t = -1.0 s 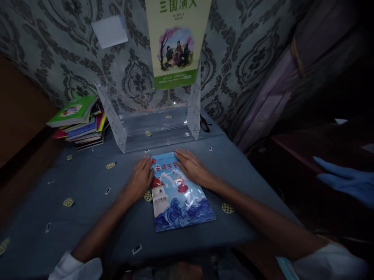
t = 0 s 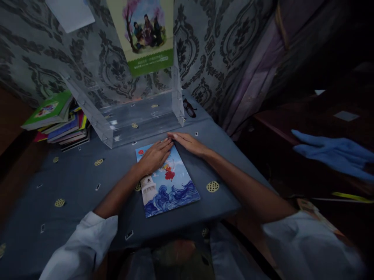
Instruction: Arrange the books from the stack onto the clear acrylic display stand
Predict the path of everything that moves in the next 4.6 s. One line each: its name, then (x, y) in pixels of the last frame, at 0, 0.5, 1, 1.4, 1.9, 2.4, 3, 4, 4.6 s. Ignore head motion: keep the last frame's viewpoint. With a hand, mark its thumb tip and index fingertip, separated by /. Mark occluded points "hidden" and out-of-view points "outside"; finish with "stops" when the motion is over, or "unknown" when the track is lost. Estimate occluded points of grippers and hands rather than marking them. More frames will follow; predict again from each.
left hand: (169, 153)/(174, 144) (174, 162)/(181, 154) (181, 182)/(190, 173) (187, 203)/(197, 191) (189, 216)/(199, 199) (195, 229)/(196, 208) (158, 241)/(163, 219) (150, 227)/(155, 213) (145, 188)/(148, 177)
right hand: (172, 135)/(165, 135) (169, 144)/(162, 142) (168, 152)/(162, 143) (167, 154)/(162, 143) (174, 170)/(166, 157) (192, 208)/(176, 192) (189, 221)/(170, 208) (148, 208)/(135, 202) (140, 171)/(131, 168)

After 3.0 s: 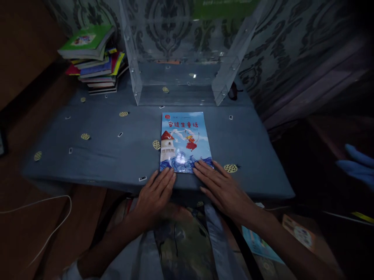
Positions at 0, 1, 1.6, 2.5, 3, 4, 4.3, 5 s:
left hand: (167, 190)/(176, 176) (166, 177)/(172, 169) (166, 147)/(172, 139) (168, 124)/(172, 117) (183, 127)/(183, 114) (205, 158)/(213, 143) (211, 177)/(223, 162) (188, 151)/(198, 142)
right hand: (201, 185)/(190, 168) (166, 164)/(154, 156) (162, 133)/(155, 128) (193, 122)/(190, 113) (198, 121)/(194, 113) (200, 119)/(194, 112) (199, 118)/(195, 112) (195, 136)/(193, 123)

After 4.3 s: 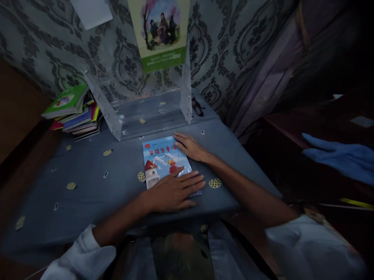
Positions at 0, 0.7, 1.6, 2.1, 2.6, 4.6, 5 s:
left hand: (196, 200)/(204, 179) (169, 177)/(176, 165) (157, 160)/(154, 148) (155, 158)/(151, 146) (156, 162)/(154, 151) unknown
right hand: (174, 142)/(171, 136) (175, 158)/(171, 147) (167, 154)/(169, 141) (172, 169)/(172, 155) (171, 171)/(171, 155) unknown

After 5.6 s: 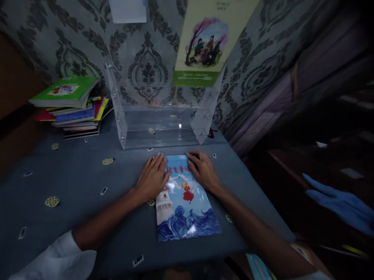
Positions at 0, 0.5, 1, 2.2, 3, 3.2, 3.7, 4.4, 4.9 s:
left hand: (169, 171)/(167, 159) (173, 173)/(170, 159) (183, 173)/(180, 157) (195, 173)/(195, 157) (195, 173)/(196, 159) (194, 173)/(197, 161) (192, 171)/(199, 167) (202, 189)/(205, 181) (207, 209)/(210, 195)
right hand: (189, 161)/(184, 154) (194, 159)/(188, 151) (197, 158)/(191, 149) (198, 158)/(192, 151) (201, 168)/(194, 158) (201, 171)/(194, 162) (202, 184)/(194, 173) (209, 204)/(199, 190) (212, 222)/(203, 203)

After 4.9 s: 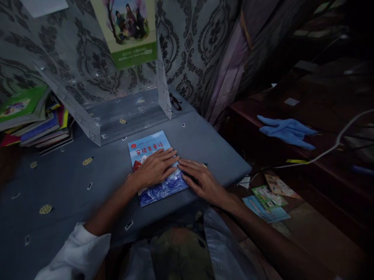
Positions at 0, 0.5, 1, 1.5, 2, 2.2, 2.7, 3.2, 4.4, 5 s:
left hand: (177, 170)/(181, 159) (181, 177)/(181, 158) (172, 152)/(173, 142) (160, 138)/(159, 131) (140, 143)/(139, 138) (152, 139)/(151, 133) (162, 137)/(163, 130) (170, 155)/(173, 147) (180, 186)/(184, 171) (161, 199)/(166, 182)
right hand: (183, 178)/(174, 167) (182, 191)/(175, 170) (180, 175)/(173, 160) (181, 177)/(173, 160) (180, 174)/(173, 160) (181, 174)/(173, 160) (180, 174)/(173, 160) (179, 174)/(173, 162) (189, 179)/(179, 173) (189, 179)/(179, 175)

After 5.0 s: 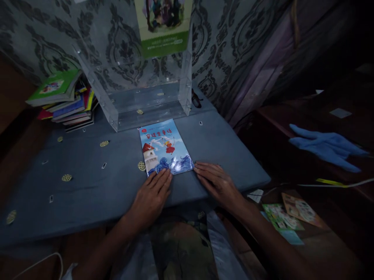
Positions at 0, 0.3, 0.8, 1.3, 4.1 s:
left hand: (167, 190)/(175, 175) (153, 193)/(160, 177) (151, 194)/(157, 179) (149, 193)/(156, 179) (147, 134)/(146, 131)
right hand: (199, 176)/(190, 170) (199, 176)/(190, 170) (152, 193)/(144, 177) (145, 153)/(137, 145) (177, 162)/(171, 146)

